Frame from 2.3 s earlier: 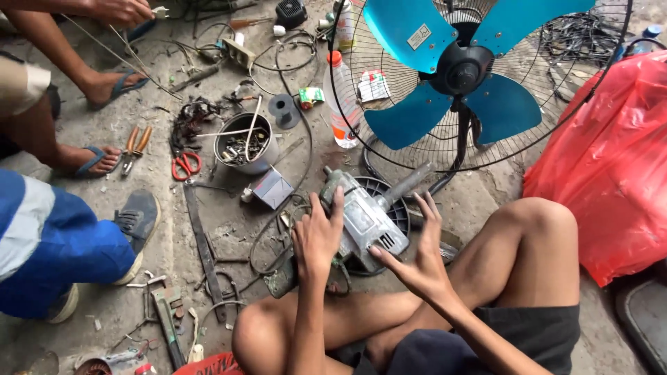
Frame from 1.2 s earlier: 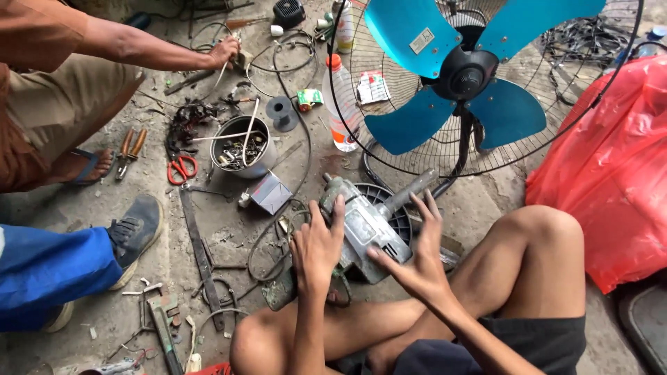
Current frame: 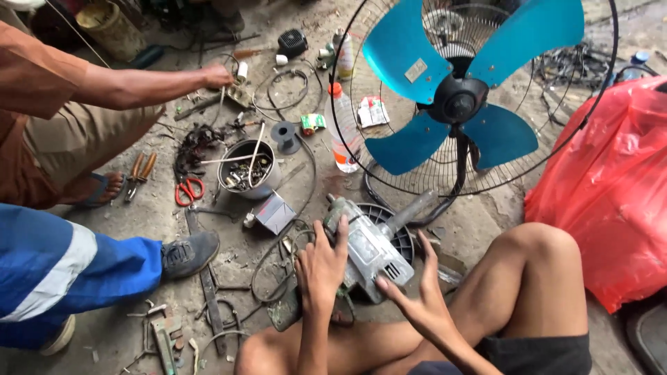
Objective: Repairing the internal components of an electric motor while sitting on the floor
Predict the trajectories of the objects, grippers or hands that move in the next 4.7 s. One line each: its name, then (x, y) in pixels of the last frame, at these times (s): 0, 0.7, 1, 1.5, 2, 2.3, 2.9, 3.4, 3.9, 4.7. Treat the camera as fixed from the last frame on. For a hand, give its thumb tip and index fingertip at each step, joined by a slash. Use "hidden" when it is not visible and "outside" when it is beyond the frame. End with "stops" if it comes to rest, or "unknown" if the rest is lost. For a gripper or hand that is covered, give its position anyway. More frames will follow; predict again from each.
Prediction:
small piece of sandpaper: (381, 277) (384, 278) (378, 271) (378, 270) (377, 270) (378, 266) (377, 263) (394, 283) (380, 268) (412, 262)
right hand: (380, 281)/(421, 231) (384, 283)/(420, 234) (374, 273)/(415, 222) (371, 273)/(417, 217) (371, 274)/(416, 215) (372, 274)/(423, 215) (372, 267)/(425, 212) (392, 291)/(438, 232) (376, 280)/(418, 215) (408, 267)/(406, 253)

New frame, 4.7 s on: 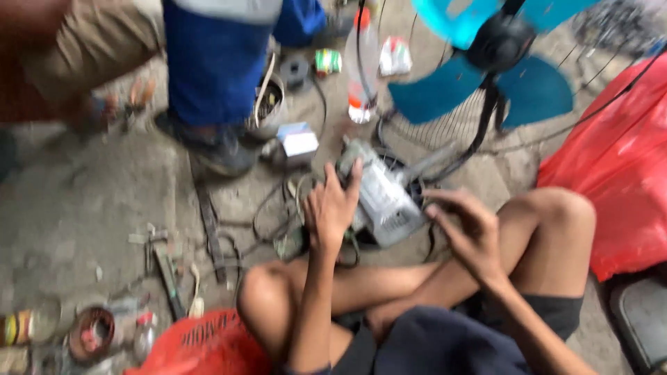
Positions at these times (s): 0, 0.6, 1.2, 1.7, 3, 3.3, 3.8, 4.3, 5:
small piece of sandpaper: (429, 206) (445, 219) (444, 225) (405, 230) (413, 229) (411, 230) (404, 227) (399, 214) (401, 215)
left hand: (361, 161)/(332, 168) (358, 182)/(321, 175) (361, 180)/(326, 179) (366, 169)/(334, 176) stops
right hand: (425, 211)/(425, 197) (449, 210)/(450, 206) (435, 232)/(442, 221) (398, 227)/(405, 223) (402, 233)/(418, 233) (400, 232)/(417, 234) (394, 227)/(414, 230) (389, 214)/(411, 218) (391, 215)/(410, 220)

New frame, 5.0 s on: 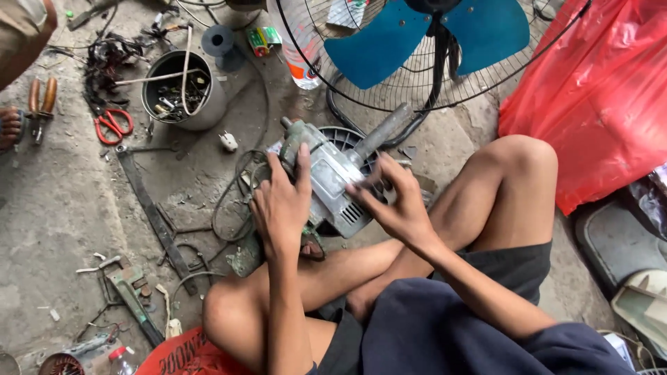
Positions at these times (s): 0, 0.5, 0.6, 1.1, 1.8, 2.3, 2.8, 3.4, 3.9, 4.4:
small piece of sandpaper: (356, 186) (363, 197) (357, 192) (356, 188) (368, 202) (358, 195) (350, 200) (353, 187) (365, 209) (354, 190)
right hand: (346, 189)/(366, 190) (351, 199)/(373, 201) (345, 195)/(370, 197) (344, 191)/(367, 191) (359, 201)/(368, 196) (349, 197)/(361, 195) (349, 199)/(352, 193) (341, 188)/(366, 192) (351, 210)/(380, 214) (343, 194)/(369, 194)

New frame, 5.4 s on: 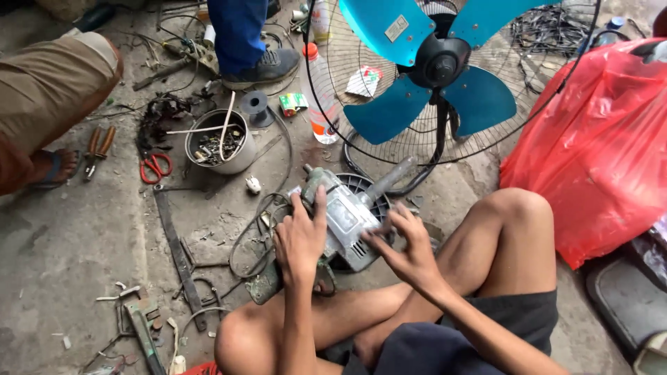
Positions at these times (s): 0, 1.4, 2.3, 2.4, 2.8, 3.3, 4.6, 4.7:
small piece of sandpaper: (371, 232) (371, 234) (362, 228) (372, 244) (373, 237) (362, 215) (373, 245) (366, 236)
left hand: (323, 185)/(299, 196) (311, 195)/(283, 193) (309, 196)/(279, 191) (309, 194)/(278, 190) (309, 192)/(280, 189) (313, 192)/(289, 194) (310, 193)/(279, 189) (310, 194)/(279, 190)
right hand: (358, 235)/(381, 237) (368, 241)/(383, 244) (358, 234)/(372, 236) (370, 252)/(382, 254) (371, 246)/(387, 248) (357, 222)/(372, 223) (369, 255)/(385, 255) (364, 245)/(381, 246)

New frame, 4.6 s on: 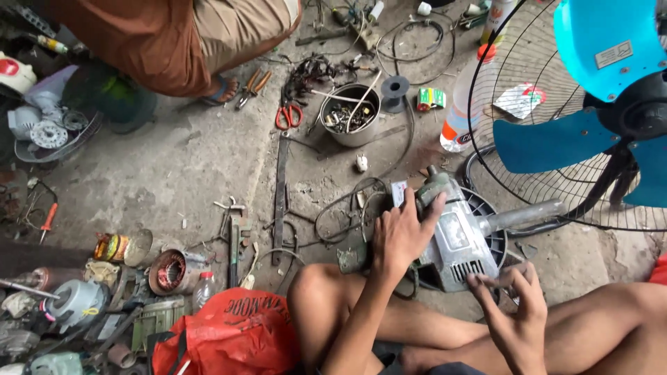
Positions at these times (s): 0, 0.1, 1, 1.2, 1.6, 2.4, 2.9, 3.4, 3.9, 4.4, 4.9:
small piece of sandpaper: (479, 279) (476, 266) (474, 248) (482, 282) (484, 279) (483, 277) (485, 260) (482, 288) (490, 266) (520, 275) (541, 287)
left hand: (443, 201)/(403, 183) (442, 201)/(402, 184) (441, 202)/(401, 186) (444, 202)/(404, 188) (440, 204)/(405, 197) (456, 204)/(417, 202) (451, 207)/(416, 208) (447, 211)/(411, 206) (451, 221)/(408, 200) (447, 225)/(408, 206) (446, 220)/(405, 206)
right hand: (471, 286)/(490, 295) (469, 274)/(488, 284) (466, 252)/(482, 261) (474, 288)/(489, 294) (476, 284)/(494, 287) (470, 274)/(492, 286) (472, 261)/(493, 273) (467, 292)/(487, 294) (480, 268)/(503, 283) (513, 284)/(530, 289) (537, 282)/(549, 286)

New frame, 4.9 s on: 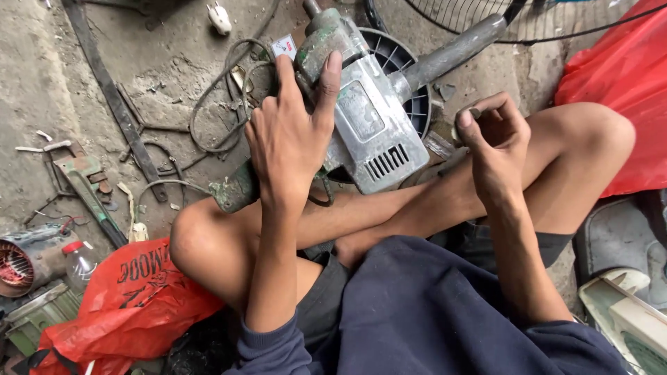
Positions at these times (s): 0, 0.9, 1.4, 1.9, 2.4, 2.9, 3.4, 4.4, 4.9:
small piece of sandpaper: (465, 122) (457, 121) (453, 122) (446, 118) (445, 136) (427, 145) (408, 152) (399, 140) (402, 160)
left hand: (338, 69)/(282, 58) (373, 109)/(318, 43) (434, 267)/(445, 228) (416, 207)/(418, 169) (412, 190)/(412, 156) (389, 175)/(379, 147) (389, 69)/(293, 39) (382, 74)/(298, 28) (382, 69)/(297, 26)
right hand: (460, 118)/(473, 118) (450, 124)/(460, 121) (445, 125)/(454, 122) (432, 123)/(442, 112) (436, 139)/(445, 127) (415, 148)/(426, 138) (398, 162)/(428, 161) (388, 147)/(416, 151) (392, 172)/(420, 171)

